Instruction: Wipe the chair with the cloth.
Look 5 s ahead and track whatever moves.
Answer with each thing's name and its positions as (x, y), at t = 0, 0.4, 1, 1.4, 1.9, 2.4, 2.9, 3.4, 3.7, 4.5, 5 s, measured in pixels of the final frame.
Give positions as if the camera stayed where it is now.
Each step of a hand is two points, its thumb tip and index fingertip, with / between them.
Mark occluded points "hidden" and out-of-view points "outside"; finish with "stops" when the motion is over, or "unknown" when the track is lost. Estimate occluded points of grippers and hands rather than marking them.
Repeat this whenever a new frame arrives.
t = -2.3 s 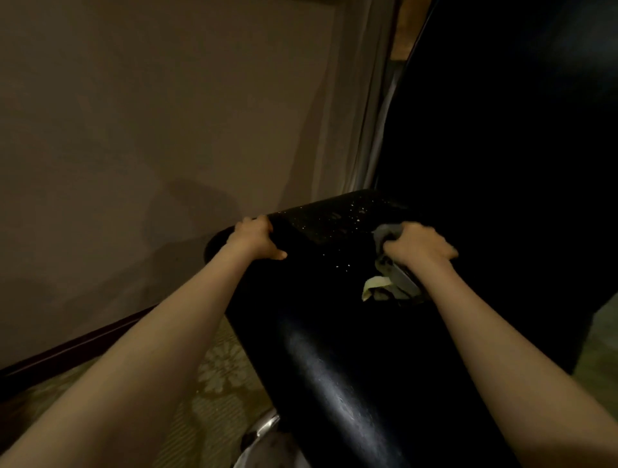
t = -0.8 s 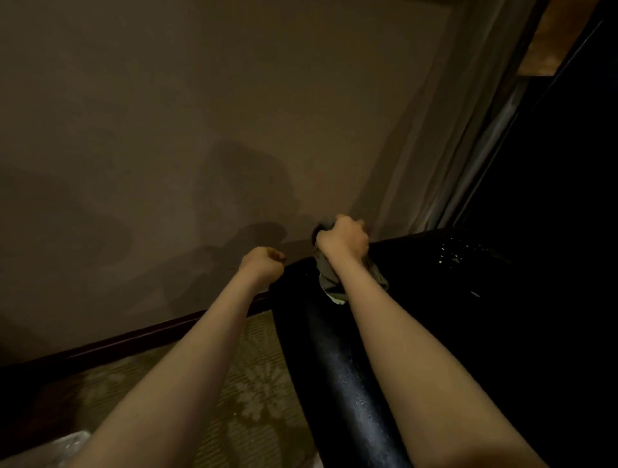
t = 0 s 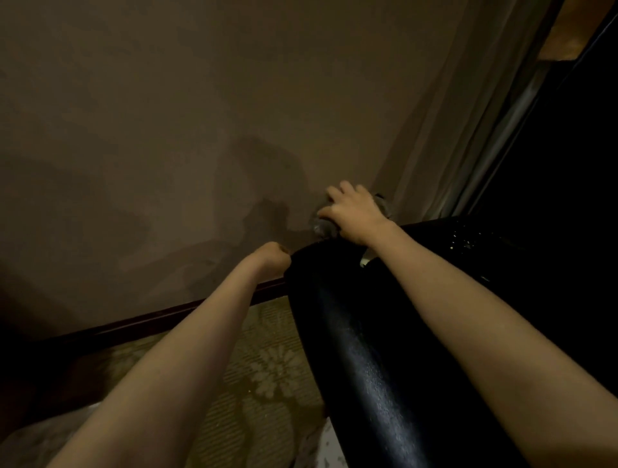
grey striped cloth: (346, 222) (372, 245) (353, 225) (360, 221) (328, 211) (444, 201) (518, 302) (443, 211) (459, 287) (417, 265) (390, 187)
left hand: (284, 262)/(290, 266) (294, 246)/(300, 248) (282, 254)/(285, 253) (277, 251)/(276, 246) (263, 242)/(256, 234) (372, 230)/(384, 231) (432, 290)/(411, 264) (369, 263)/(354, 261) (358, 258)/(344, 254) (328, 252)/(326, 249) (326, 253)/(322, 250)
right hand: (335, 221)/(317, 210) (378, 233)/(350, 233) (333, 217)/(326, 210) (335, 217)/(321, 203) (313, 215)/(295, 207) (441, 188)/(427, 173) (539, 295)/(497, 287) (452, 203)/(425, 191) (467, 271)/(435, 282) (404, 243)/(384, 249) (401, 180)/(383, 165)

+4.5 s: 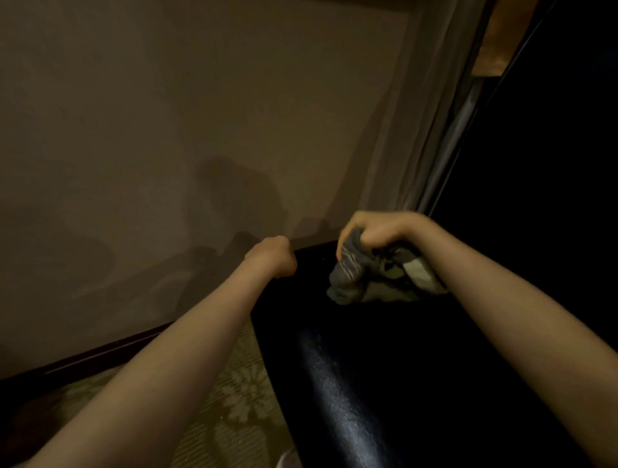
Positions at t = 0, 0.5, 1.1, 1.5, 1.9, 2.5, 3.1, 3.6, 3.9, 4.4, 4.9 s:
grey striped cloth: (372, 273) (343, 199) (334, 260) (334, 187) (392, 299) (390, 341) (376, 239) (467, 351) (431, 381) (370, 280) (395, 214)
left hand: (288, 266)/(287, 264) (287, 267)/(283, 264) (290, 271)/(286, 272) (287, 269)/(283, 262) (293, 266)/(289, 268) (328, 299)/(325, 288) (313, 271)/(322, 269) (406, 377)/(423, 347) (383, 357)/(383, 310) (327, 317)/(331, 284) (335, 278)/(350, 281)
right hand: (359, 252)/(340, 260) (353, 192)/(336, 178) (337, 241)/(316, 237) (346, 185)/(334, 168) (376, 273)/(359, 271) (384, 312)/(357, 317) (388, 236)/(372, 214) (447, 311)/(424, 302) (422, 347)/(386, 339) (380, 271)/(356, 252) (411, 202)/(388, 190)

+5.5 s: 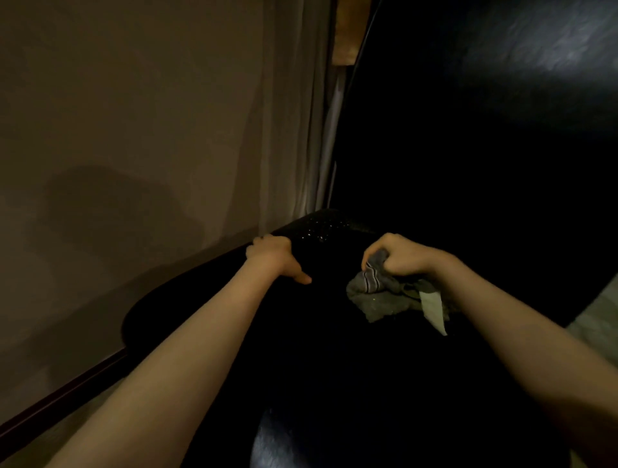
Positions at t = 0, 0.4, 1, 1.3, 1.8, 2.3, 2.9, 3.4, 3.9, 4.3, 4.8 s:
grey striped cloth: (391, 292) (318, 245) (293, 182) (372, 198) (420, 249) (373, 239) (322, 208) (346, 229) (296, 177) (300, 207) (365, 169)
left hand: (308, 280)/(283, 256) (290, 268)/(248, 243) (286, 267)/(249, 238) (316, 254)/(295, 222) (334, 248)/(296, 208) (318, 251)/(277, 230) (317, 252)/(276, 232) (319, 251)/(274, 230) (319, 249)/(273, 231) (319, 250)/(273, 231) (317, 248)/(286, 211)
right hand: (377, 264)/(364, 274) (323, 228)/(305, 229) (303, 174)/(284, 162) (378, 188)/(369, 170) (424, 251)/(430, 227) (376, 221)/(383, 217) (321, 191)/(322, 186) (345, 211)/(352, 211) (304, 167)/(297, 147) (298, 195)/(295, 193) (367, 197)/(355, 176)

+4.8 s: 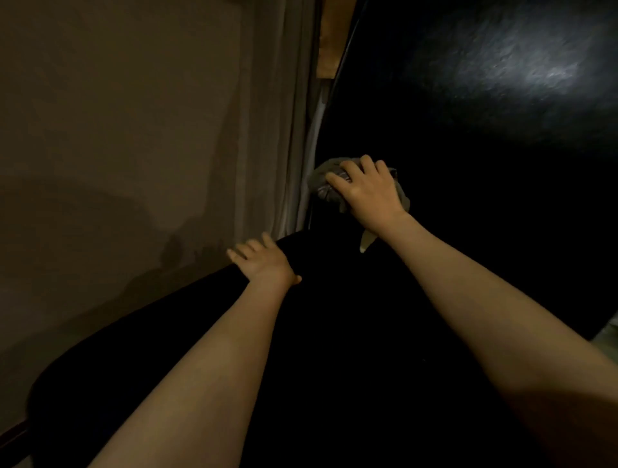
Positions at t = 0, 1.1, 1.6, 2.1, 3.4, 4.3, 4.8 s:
grey striped cloth: (352, 188) (504, 324) (464, 309) outside outside (401, 355) (475, 450)
left hand: (298, 277)/(263, 233) (361, 295)/(365, 286) (380, 339)/(383, 310) (375, 345)/(382, 326) (368, 382)/(354, 358) (373, 412)/(349, 376) (381, 423)/(351, 378)
right hand: (355, 219)/(341, 195) (498, 316)/(494, 300) (448, 304)/(435, 276) (611, 374)/(596, 352) outside (393, 350)/(378, 322) (512, 437)/(456, 430)

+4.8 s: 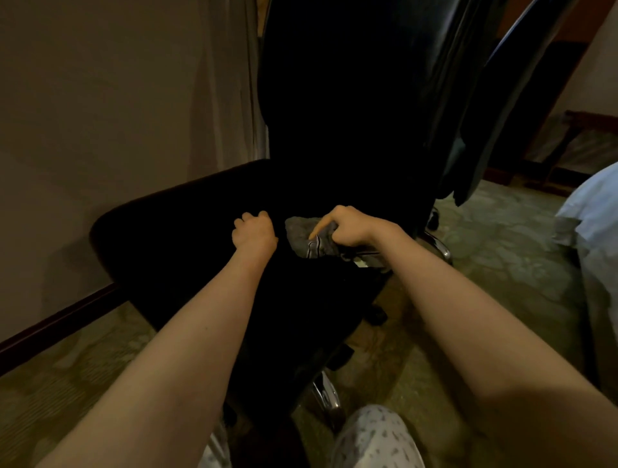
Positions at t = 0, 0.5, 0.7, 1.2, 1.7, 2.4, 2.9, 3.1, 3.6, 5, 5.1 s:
grey striped cloth: (321, 241) (368, 271) (424, 275) (338, 244) (465, 251) (437, 295) (435, 241) (393, 246) (516, 183) outside outside
left hand: (275, 235)/(263, 219) (296, 242)/(306, 235) (274, 241)/(277, 235) (270, 240)/(262, 233) (275, 243)/(280, 237) (362, 255)/(357, 236) (357, 200)/(361, 200) (351, 200)/(357, 200) (387, 83)/(399, 91) outside outside
right hand: (337, 231)/(313, 235) (377, 264)/(357, 270) (414, 259)/(399, 265) (296, 239)/(290, 223) (420, 234)/(417, 224) (421, 293)/(416, 269) (440, 230)/(438, 203) (389, 261)/(374, 232) (498, 156)/(479, 156) outside outside

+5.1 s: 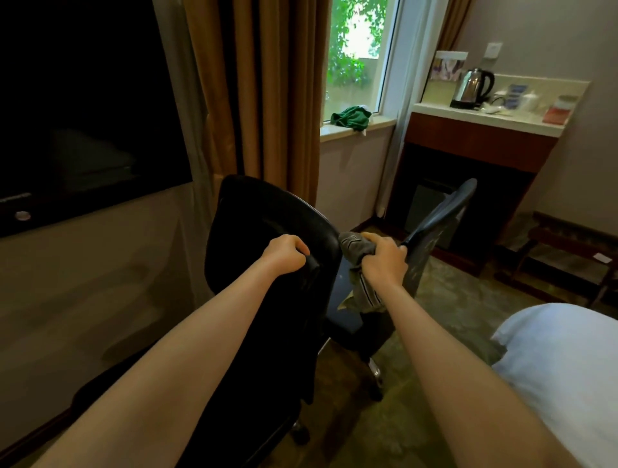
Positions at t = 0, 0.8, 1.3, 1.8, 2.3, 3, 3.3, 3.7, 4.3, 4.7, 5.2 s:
grey striped cloth: (361, 270) (337, 207) (319, 208) (317, 198) (282, 180) (261, 173) (270, 175) (286, 186) (313, 195) (330, 234) (339, 302)
black leather office chair: (256, 318) (284, 278) (307, 294) (308, 288) (288, 278) (277, 269) (283, 279) (288, 295) (308, 335) (319, 363) (339, 384)
left hand: (298, 258)/(307, 251) (325, 213)/(290, 201) (333, 224)/(305, 220) (317, 213)/(303, 218) (313, 208)/(286, 212) (315, 206)/(289, 211) (319, 208)/(288, 214) (322, 207)/(306, 218) (312, 287)/(306, 286) (301, 330)/(311, 334) (272, 353)/(286, 363)
right hand: (373, 251)/(363, 231) (343, 192)/(329, 183) (322, 190)/(307, 182) (315, 193)/(296, 184) (276, 180)/(261, 178) (257, 173)/(244, 172) (268, 177)/(255, 173) (279, 190)/(270, 186) (304, 205)/(292, 201) (313, 236)/(301, 226) (309, 292)/(309, 284)

